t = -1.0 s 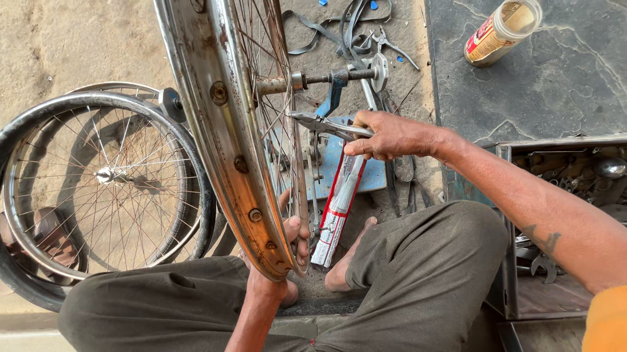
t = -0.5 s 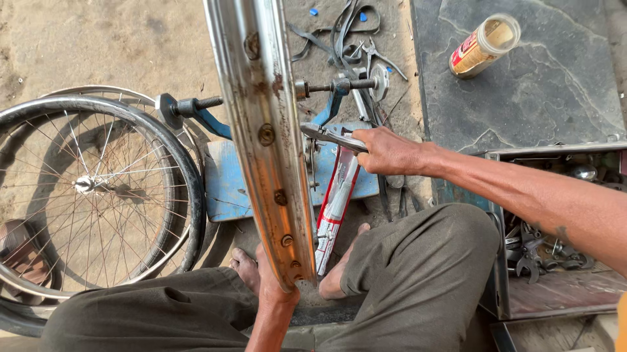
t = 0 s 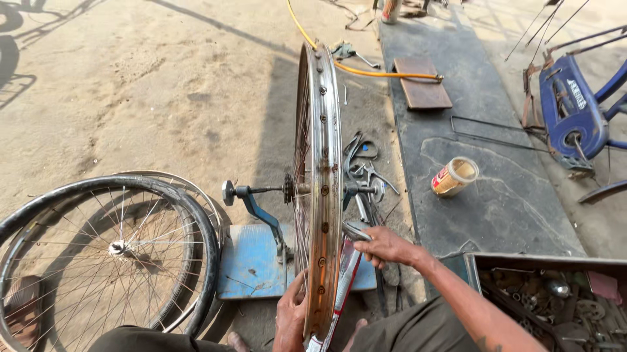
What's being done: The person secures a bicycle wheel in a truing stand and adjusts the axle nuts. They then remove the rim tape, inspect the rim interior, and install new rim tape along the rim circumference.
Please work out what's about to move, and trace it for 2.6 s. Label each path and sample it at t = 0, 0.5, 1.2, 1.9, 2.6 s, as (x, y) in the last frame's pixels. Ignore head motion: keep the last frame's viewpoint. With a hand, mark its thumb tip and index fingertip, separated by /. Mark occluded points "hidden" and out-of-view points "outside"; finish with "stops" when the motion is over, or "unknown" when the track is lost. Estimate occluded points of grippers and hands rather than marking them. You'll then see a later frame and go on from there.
rusty chrome bicycle wheel without tire: (318, 189) (332, 179) (358, 196) (366, 211) (364, 213)
metal pliers: (358, 233) (381, 287) hidden hidden hidden
left hand: (314, 286)/(306, 272) (329, 268)/(318, 261) (267, 276)/(271, 277) (279, 289)/(290, 308) (276, 287)/(290, 310)
right hand: (360, 245)/(358, 239) (384, 279)/(390, 280) (383, 284)/(378, 264) (314, 344)/(318, 333) outside

